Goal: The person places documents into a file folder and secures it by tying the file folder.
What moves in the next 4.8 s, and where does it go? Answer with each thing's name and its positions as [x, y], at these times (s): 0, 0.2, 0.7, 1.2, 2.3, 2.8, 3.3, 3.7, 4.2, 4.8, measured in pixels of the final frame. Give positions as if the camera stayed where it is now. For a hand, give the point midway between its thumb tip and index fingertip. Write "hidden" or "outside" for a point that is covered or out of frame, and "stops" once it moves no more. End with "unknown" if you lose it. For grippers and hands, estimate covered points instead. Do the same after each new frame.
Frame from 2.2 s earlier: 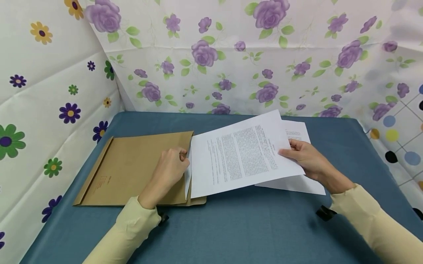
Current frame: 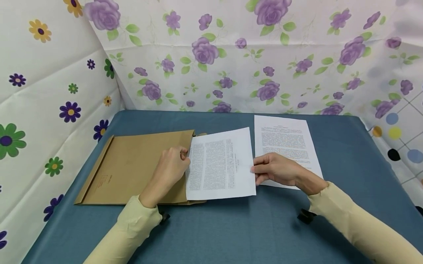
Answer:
printed white paper sheet: [212, 165] [208, 165] [203, 165] [200, 165] [198, 167] [195, 167] [193, 167] [191, 167] stops
right hand: [245, 170] [242, 169] [235, 167] [226, 168] [206, 171] [201, 171] [196, 171] [190, 172] [187, 172] [189, 167]

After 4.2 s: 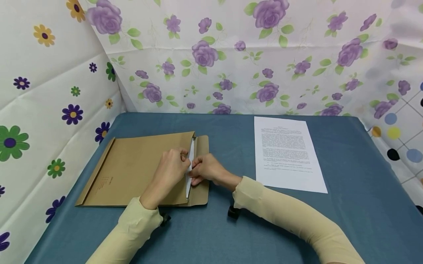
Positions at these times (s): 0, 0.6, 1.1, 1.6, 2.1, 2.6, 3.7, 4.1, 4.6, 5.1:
printed white paper sheet: [286, 151] [286, 151] [286, 151] [286, 151] [286, 151] [286, 151] [286, 151] [287, 151] [286, 151] [277, 153]
right hand: [188, 173] [189, 168] [204, 162] [213, 156] [233, 151] [255, 146] [275, 131] [272, 127] [270, 127] [280, 127]

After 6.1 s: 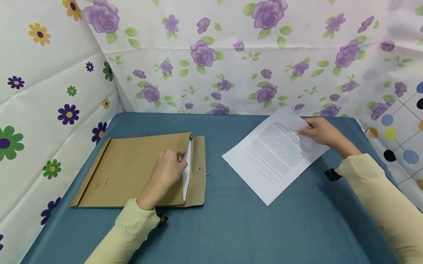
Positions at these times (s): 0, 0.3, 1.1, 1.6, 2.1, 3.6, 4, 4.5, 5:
printed white paper sheet: [276, 151] [279, 151] [284, 150] [279, 148] [273, 148] [242, 157] [235, 156] [231, 160] [222, 166]
right hand: [293, 132] [302, 134] [306, 133] [305, 132] [298, 136] [270, 148] [265, 148] [261, 152] [250, 159]

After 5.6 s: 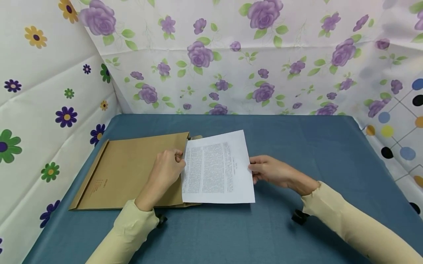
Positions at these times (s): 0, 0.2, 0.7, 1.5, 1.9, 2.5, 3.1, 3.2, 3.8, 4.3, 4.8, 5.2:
printed white paper sheet: [210, 169] [207, 169] [202, 169] [197, 169] [196, 169] [192, 170] [189, 170] [188, 170] stops
right hand: [239, 165] [237, 168] [229, 168] [213, 168] [208, 168] [199, 168] [192, 169] [191, 169] [185, 171] [184, 169] [204, 152] [197, 160]

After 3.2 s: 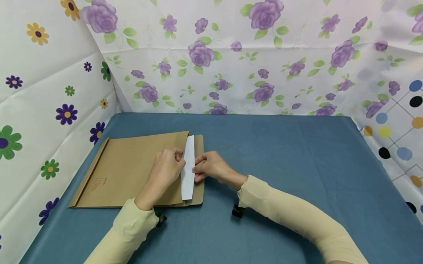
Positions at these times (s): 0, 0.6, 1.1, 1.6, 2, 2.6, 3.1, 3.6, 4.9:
brown string-tie file envelope: [135, 170] [135, 170] [135, 171] [136, 170] [136, 169] [149, 169] [162, 168] [181, 167] [207, 174]
left hand: [181, 156] [180, 156] [179, 157] [181, 156] [180, 155] [192, 158] [198, 160] [221, 163] [236, 148]
right hand: [191, 168] [185, 169] [184, 168] [204, 151] [197, 159] [210, 168] [217, 165] [232, 157] [239, 140]

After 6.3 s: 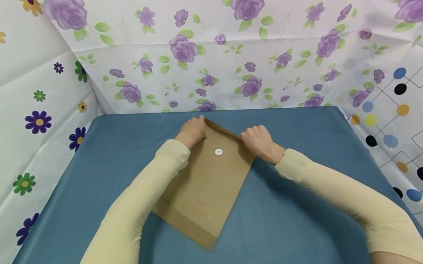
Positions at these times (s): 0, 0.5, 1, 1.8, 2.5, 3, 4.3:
brown string-tie file envelope: [205, 177] [226, 177] [238, 176] stops
left hand: [203, 129] [201, 137] [195, 128] [210, 133] [219, 135] [225, 135] [223, 147]
right hand: [246, 139] [248, 128] [246, 124] [248, 129] [246, 150] [244, 146] [247, 152]

